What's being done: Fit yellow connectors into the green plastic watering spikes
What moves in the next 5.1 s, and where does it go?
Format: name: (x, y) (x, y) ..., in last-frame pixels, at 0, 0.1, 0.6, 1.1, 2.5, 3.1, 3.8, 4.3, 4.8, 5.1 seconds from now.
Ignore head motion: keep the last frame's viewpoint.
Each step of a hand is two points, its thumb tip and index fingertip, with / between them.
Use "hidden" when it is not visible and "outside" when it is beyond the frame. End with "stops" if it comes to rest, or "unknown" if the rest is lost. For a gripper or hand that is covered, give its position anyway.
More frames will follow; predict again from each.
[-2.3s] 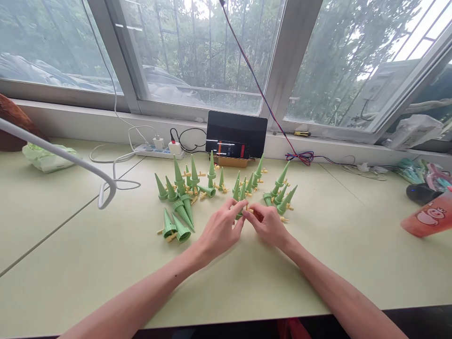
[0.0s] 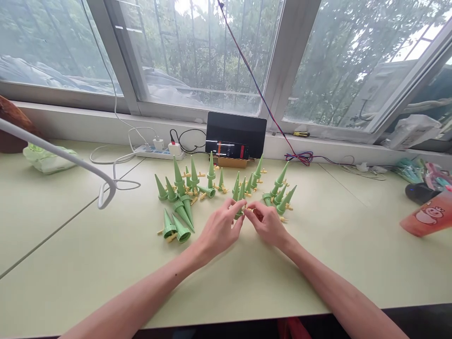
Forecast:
left hand: (243, 216)/(250, 205) (243, 217)/(250, 206) (244, 217)/(250, 206) (243, 217)/(250, 205) (242, 215)/(250, 204) (243, 216)/(250, 205) (242, 215)/(249, 205) (243, 216)/(249, 205) (243, 216)/(249, 204) (243, 216)/(244, 191)
right hand: (245, 211)/(246, 216) (245, 210)/(248, 218) (247, 208)/(255, 222) (247, 208)/(254, 221) (246, 210)/(247, 214) (248, 208)/(251, 219) (246, 210)/(248, 216) (246, 209)/(248, 216) (246, 209)/(248, 217) (247, 208)/(252, 218)

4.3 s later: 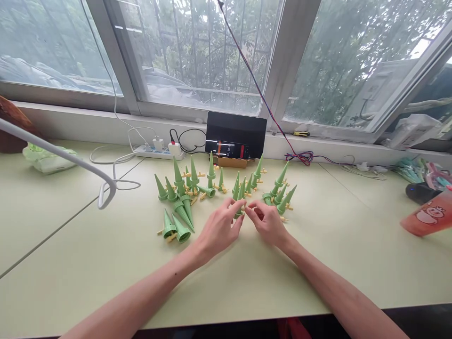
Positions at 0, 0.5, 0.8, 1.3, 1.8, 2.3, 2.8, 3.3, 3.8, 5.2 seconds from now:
green plastic watering spike: (238, 212) (238, 212) (239, 207) (242, 207) (251, 212) (254, 206) (251, 204) (246, 198) stops
small yellow connector: (244, 209) (245, 209) (245, 210) (248, 212) (255, 213) (253, 211) (251, 208) stops
left hand: (243, 216)/(249, 205) (243, 215)/(249, 204) (243, 216)/(244, 191) (242, 219)/(244, 195) (243, 223)/(247, 201) (246, 226)/(249, 225) (246, 226)/(249, 227) (245, 225)/(247, 227) (219, 207)/(232, 195) (217, 212)/(224, 200)
right hand: (246, 209)/(249, 216) (246, 209)/(248, 217) (247, 208)/(252, 218) (255, 200)/(255, 210) (254, 202)/(257, 210) (255, 197)/(255, 199) (252, 199)/(252, 202) (253, 200)/(252, 199) (260, 200)/(255, 190) (262, 206)/(257, 204)

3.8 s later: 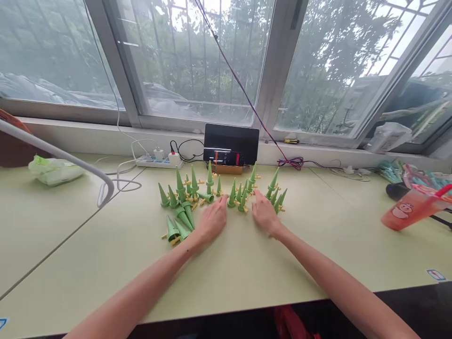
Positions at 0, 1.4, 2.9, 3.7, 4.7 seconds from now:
green plastic watering spike: hidden hidden (258, 215) (240, 222) (235, 220)
left hand: (218, 212)/(229, 201) (216, 217)/(222, 205) (215, 219)/(219, 225) (243, 232)/(239, 230) (234, 225)/(230, 232)
right hand: (255, 204)/(250, 195) (257, 210)/(252, 208) (260, 217)/(256, 215) (241, 220)/(239, 224) (238, 223)/(235, 225)

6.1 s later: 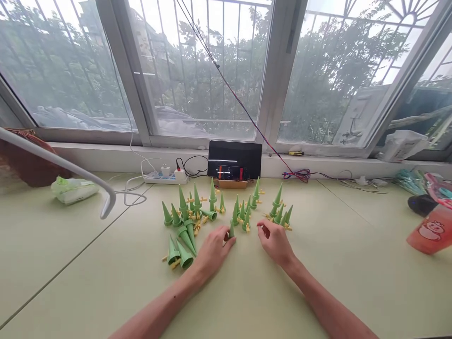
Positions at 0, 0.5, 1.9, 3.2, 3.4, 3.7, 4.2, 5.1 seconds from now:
small yellow connector: hidden hidden (262, 231) (256, 231) (251, 236) (250, 237) (248, 238) (244, 236)
left hand: (233, 237)/(228, 244) (237, 237)/(232, 231) (228, 223)/(232, 235) (236, 237)/(232, 242) (236, 236)/(233, 242) (236, 235)/(233, 241) (236, 229)/(231, 240) (238, 231)/(235, 242)
right hand: (260, 228)/(256, 231) (265, 233)/(259, 221) (265, 233)/(261, 231) (257, 226)/(261, 231) (253, 229)/(256, 236) (251, 232)/(254, 238) (250, 234)/(252, 238) (249, 236)/(250, 236)

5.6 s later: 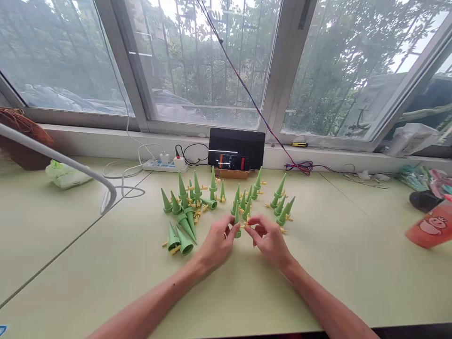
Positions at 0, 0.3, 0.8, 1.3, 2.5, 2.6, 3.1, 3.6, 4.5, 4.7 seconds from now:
left hand: (240, 223)/(237, 231) (240, 224)/(237, 230) (241, 228)/(237, 231) (242, 229)/(239, 233) (241, 226)/(239, 231) (242, 227)/(239, 231) (242, 230)/(242, 233) (243, 231)/(242, 235) (238, 225)/(240, 220) (238, 217)/(235, 232)
right hand: (247, 227)/(248, 227) (247, 227)/(248, 228) (248, 227)/(249, 226) (247, 227)/(249, 225) (246, 227)/(242, 226) (246, 227)/(242, 227) (246, 228)/(244, 234) (247, 227)/(251, 240) (250, 223)/(251, 232) (251, 222)/(251, 230)

